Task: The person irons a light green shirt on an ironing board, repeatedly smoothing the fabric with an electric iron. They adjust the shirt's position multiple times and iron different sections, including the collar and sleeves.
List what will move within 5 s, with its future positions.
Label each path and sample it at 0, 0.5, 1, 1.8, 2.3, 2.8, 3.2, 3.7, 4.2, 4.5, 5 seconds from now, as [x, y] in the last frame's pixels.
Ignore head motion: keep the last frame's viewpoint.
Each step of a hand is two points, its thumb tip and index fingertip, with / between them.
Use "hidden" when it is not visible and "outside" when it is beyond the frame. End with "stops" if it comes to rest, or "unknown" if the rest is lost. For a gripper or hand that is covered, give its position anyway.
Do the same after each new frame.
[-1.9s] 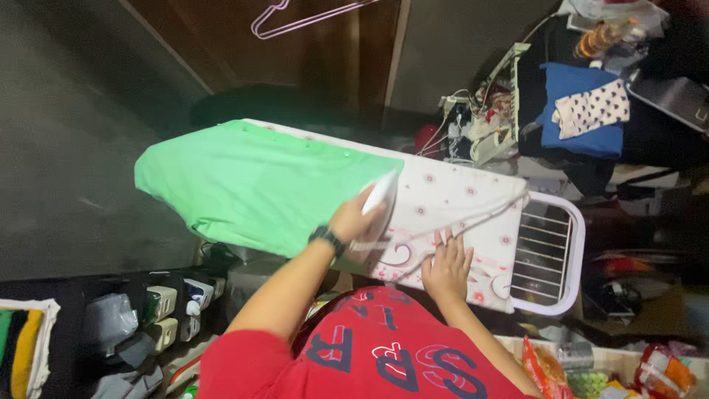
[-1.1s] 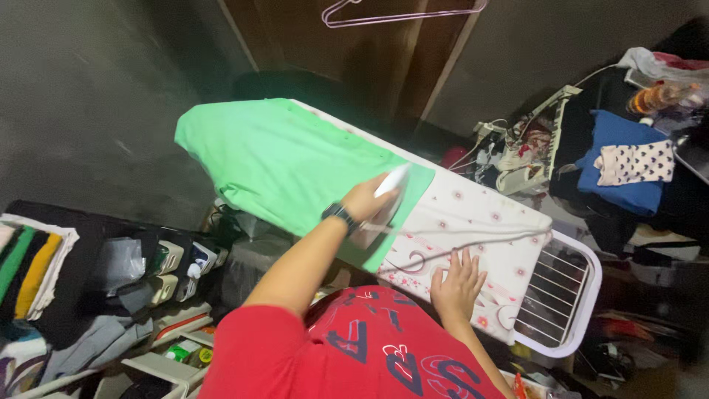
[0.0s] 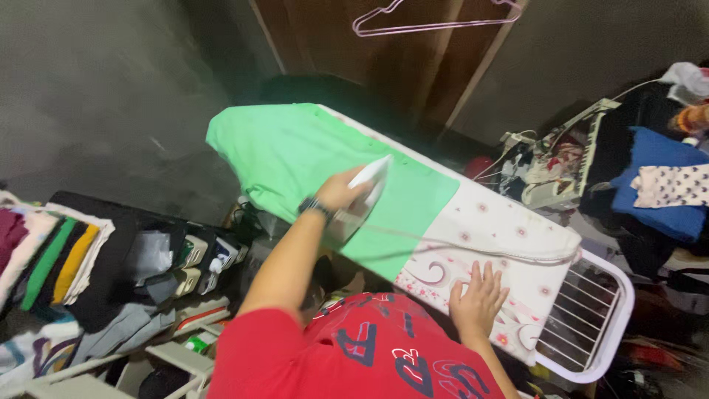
white electric iron: [359, 197] [340, 212] [337, 164] [316, 149] [310, 148] [329, 208] [289, 148] [332, 178] [338, 190] [276, 170] [338, 177]
left hand: [370, 184]/[371, 164] [346, 203]/[346, 182] [344, 151]/[342, 135] [320, 132]/[321, 121] [314, 134]/[315, 124] [327, 200]/[314, 180] [281, 120]/[259, 119] [329, 157]/[300, 147] [326, 165]/[317, 153] [263, 147]/[250, 140] [340, 158]/[340, 144]

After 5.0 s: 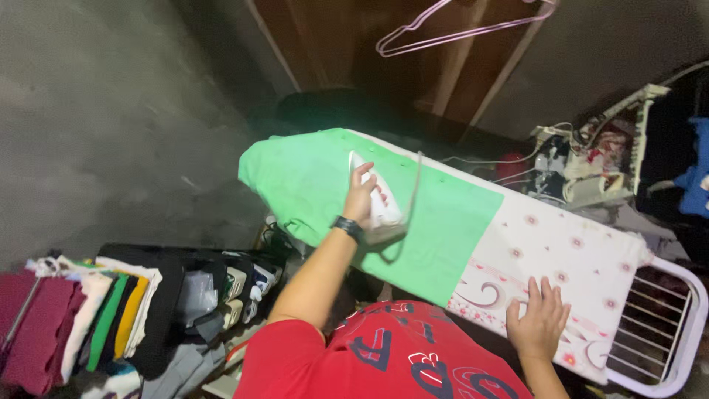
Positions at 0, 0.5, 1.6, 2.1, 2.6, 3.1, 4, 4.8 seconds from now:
white electric iron: [376, 199] [379, 182] [466, 210] [620, 338] [637, 336] [629, 340] stops
left hand: [376, 181]/[374, 166] [383, 164]/[389, 153] [485, 192]/[492, 185] [657, 316]/[667, 306] [676, 340]/[680, 315] [477, 271]/[479, 264] [462, 305]/[463, 300] outside
right hand: [514, 302]/[534, 280] [507, 303]/[527, 281] [503, 323]/[511, 310] [509, 397]/[508, 388] [531, 390]/[528, 380] [491, 394]/[486, 385] outside outside

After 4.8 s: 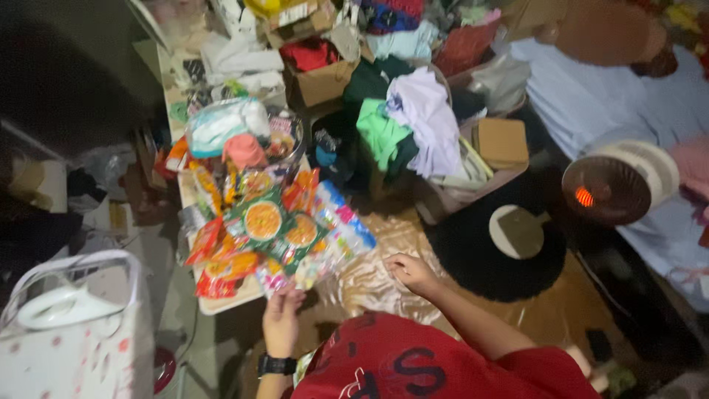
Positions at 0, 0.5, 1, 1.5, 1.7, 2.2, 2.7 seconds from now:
dark green garment: [377, 89] [377, 89] [377, 89] [377, 89] [431, 120] [457, 55] hidden
crumpled light green garment: [380, 131] [380, 131] [380, 131] [380, 131] [380, 131] [380, 131] [434, 159]
left hand: [291, 294]/[294, 287] [378, 232]/[379, 227] [387, 223]/[386, 220] [396, 238]/[395, 234] [409, 235]/[406, 231] [414, 206]/[414, 202] [440, 136]/[407, 105]
right hand: [391, 269]/[390, 265] [427, 203]/[426, 200] [420, 162]/[419, 166] [425, 156]/[421, 162] [435, 133]/[428, 142] outside unknown

